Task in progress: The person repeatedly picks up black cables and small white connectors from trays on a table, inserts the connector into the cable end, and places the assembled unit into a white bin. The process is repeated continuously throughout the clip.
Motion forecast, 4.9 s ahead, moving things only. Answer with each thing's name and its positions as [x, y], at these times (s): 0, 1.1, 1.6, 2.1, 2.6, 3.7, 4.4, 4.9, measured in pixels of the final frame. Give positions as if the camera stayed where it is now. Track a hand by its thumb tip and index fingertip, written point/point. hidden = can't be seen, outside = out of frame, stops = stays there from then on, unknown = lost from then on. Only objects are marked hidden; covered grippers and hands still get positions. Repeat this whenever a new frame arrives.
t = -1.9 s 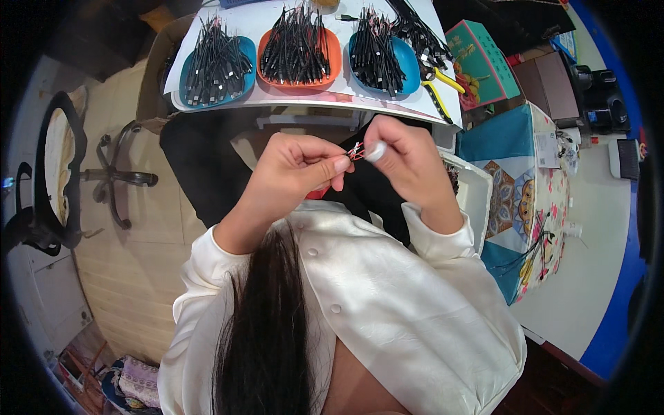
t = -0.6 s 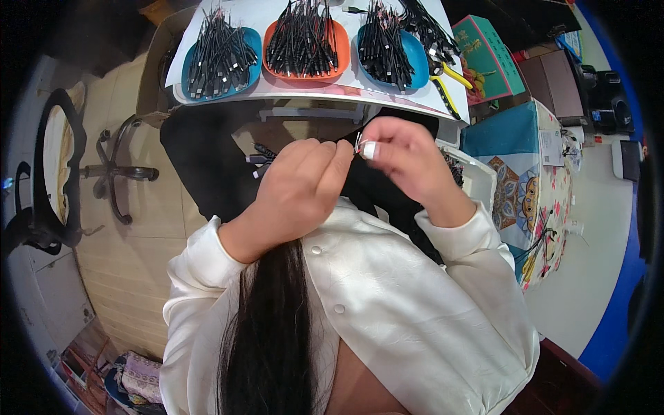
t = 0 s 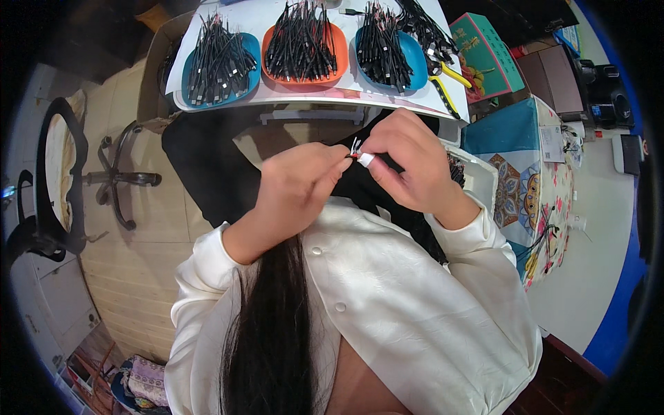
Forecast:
black cable bundle: [352, 154] [336, 169] [344, 176] [344, 178] [349, 184] [359, 192] [373, 84] outside
left hand: [342, 165]/[344, 155] [324, 171]/[334, 164] [336, 177]/[346, 172] [335, 181]/[345, 174] [342, 186]/[349, 178] [349, 198]/[359, 188] [360, 80]/[360, 78] outside
right hand: [368, 160]/[370, 150] [371, 163]/[367, 142] [367, 179]/[362, 166] [371, 181]/[365, 165] [367, 193]/[365, 184] [372, 205]/[374, 186] [395, 102]/[395, 86] [388, 117]/[384, 114]

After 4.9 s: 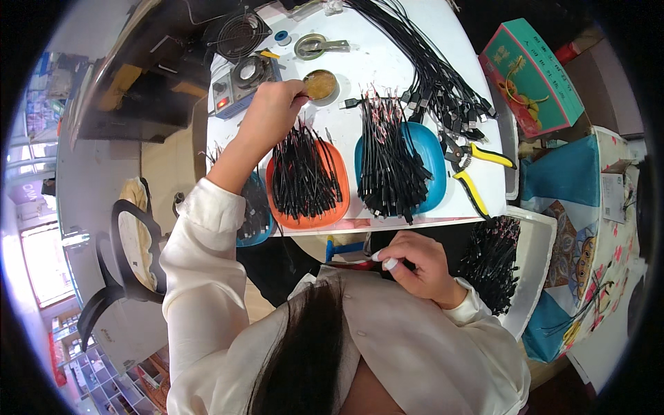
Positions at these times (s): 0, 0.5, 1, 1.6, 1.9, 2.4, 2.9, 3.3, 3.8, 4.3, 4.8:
black cable bundle: [304, 93] [300, 94] [300, 94] [236, 82] [237, 80] [240, 76] [236, 77] [193, 215] [252, 233] [245, 218] [278, 290]
crumpled white tissue: [333, 6] [333, 6] [333, 6] [333, 6] [333, 6] [333, 6] [333, 6] [333, 6] [336, 5] [324, 33] [308, 228]
left hand: [305, 100]/[304, 95] [301, 99]/[301, 95] [298, 97]/[297, 94] [236, 85]/[236, 80] [236, 82]/[235, 79] [239, 78]/[237, 75] [234, 75]/[231, 75] [176, 163]/[175, 148] [220, 178]/[225, 177] [230, 179]/[235, 170] [265, 259]/[275, 243]
right hand: [388, 259]/[383, 257] [380, 252]/[377, 248] [386, 242]/[381, 234] [374, 248]/[369, 243] [372, 245]/[367, 241] [374, 245]/[368, 239] [383, 260]/[376, 252] [421, 259]/[416, 252] outside [338, 35]/[336, 35] [305, 259]/[263, 227]

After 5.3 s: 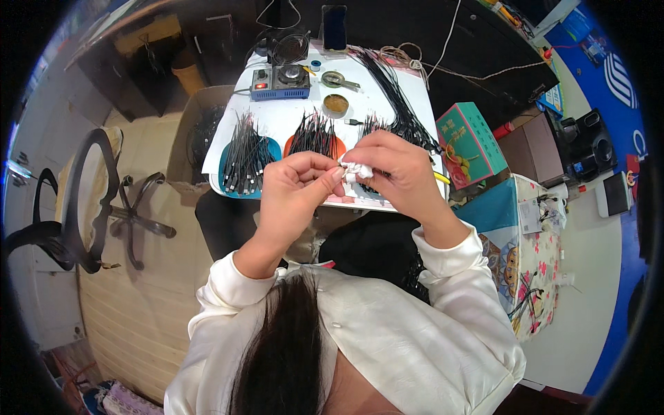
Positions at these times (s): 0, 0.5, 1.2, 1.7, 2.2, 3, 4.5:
black cable bundle: [340, 168] [322, 215] [321, 199] [377, 211] [468, 287] hidden hidden
crumpled white tissue: [356, 171] [368, 159] [384, 93] [372, 107] stops
left hand: [340, 171]/[343, 169] [333, 165]/[339, 168] [318, 160]/[328, 157] [386, 171]/[395, 168] [378, 235]/[383, 233] [336, 238]/[341, 236] [288, 143]/[291, 140]
right hand: [361, 175]/[350, 159] [359, 169]/[354, 146] [378, 102]/[378, 83] [377, 225]/[372, 210] [464, 298]/[459, 302] [441, 253]/[452, 264] [346, 157]/[350, 157]

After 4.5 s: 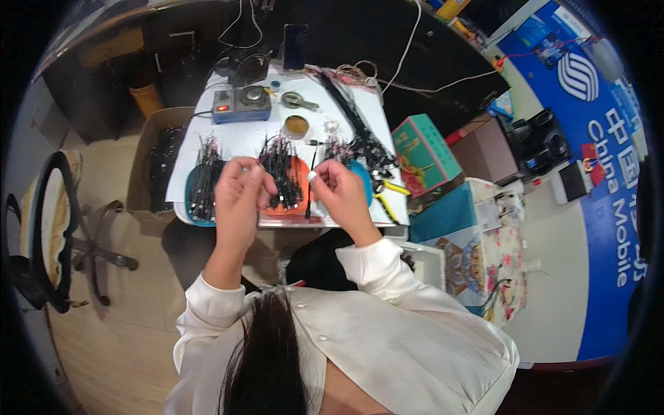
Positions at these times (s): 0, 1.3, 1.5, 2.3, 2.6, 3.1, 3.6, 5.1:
black cable bundle: [247, 169] [322, 219] [324, 227] [327, 232] [319, 229] [297, 235] [318, 232] [324, 219]
left hand: [259, 168]/[260, 164] [317, 217]/[326, 221] [317, 221]/[326, 232] [324, 242]/[331, 231] [316, 233]/[324, 230] [298, 208]/[306, 205] [320, 201]/[327, 193] [322, 226]/[329, 224]
right hand: [313, 178]/[316, 178] [336, 211]/[333, 204] [338, 215]/[332, 212] [334, 219]/[330, 216] [332, 216]/[320, 210] [350, 180]/[353, 179] [326, 222]/[335, 215] [334, 208]/[325, 208]

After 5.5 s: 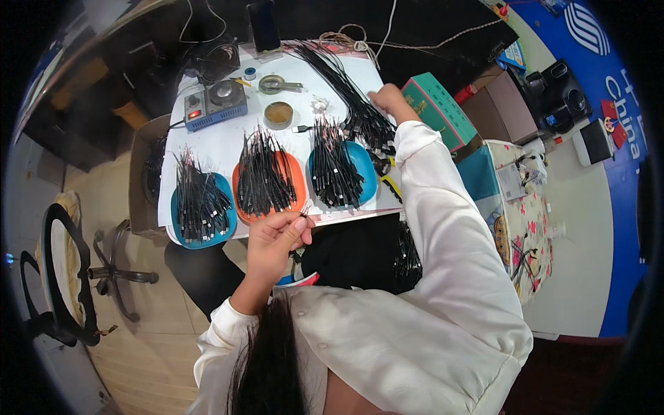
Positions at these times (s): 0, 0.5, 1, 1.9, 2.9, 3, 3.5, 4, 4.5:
black cable bundle: [302, 216] [290, 233] [283, 220] [289, 222] [309, 245] [308, 243] [308, 243] [305, 262] [311, 259]
long black USB cable: [371, 99] [402, 103] [288, 226] hidden hidden hidden hidden hidden hidden
left hand: [301, 220]/[312, 222] [287, 206]/[300, 208] [273, 163]/[289, 168] [283, 221]/[300, 210] [304, 251]/[316, 246] [305, 248]/[316, 242] [304, 251]/[310, 244] [299, 271]/[304, 272] [301, 273]/[302, 264]
right hand: [364, 97]/[379, 101] [394, 75]/[398, 83] [307, 273]/[310, 265] [303, 213]/[296, 205] [316, 232]/[304, 231] [315, 232]/[305, 228] [314, 234]/[322, 236] [335, 262]/[319, 247] [327, 259]/[325, 252]

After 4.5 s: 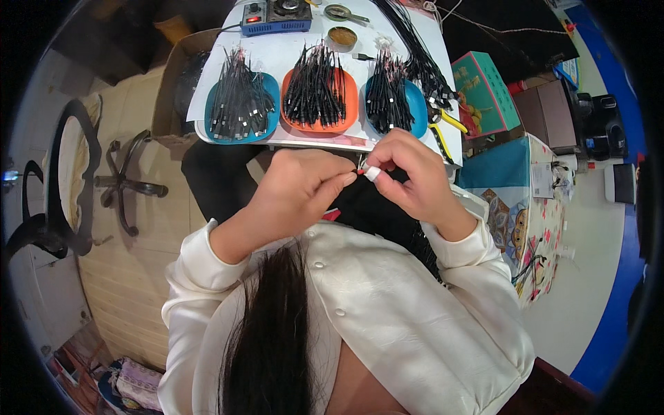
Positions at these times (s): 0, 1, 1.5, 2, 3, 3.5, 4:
black cable bundle: [359, 170] [355, 177] [349, 179] [346, 198] [350, 202] [348, 198] [355, 216]
left hand: [345, 182]/[348, 173] [336, 193]/[347, 176] [342, 190]/[343, 182] [337, 202]/[345, 200] [341, 204]/[353, 196] [339, 196]/[350, 194] [346, 210]/[360, 206]
right hand: [374, 175]/[376, 165] [364, 172]/[357, 185] [369, 181]/[367, 168] [362, 203]/[359, 187] [369, 204]/[369, 190] [376, 191]/[375, 180] [369, 212]/[370, 205]

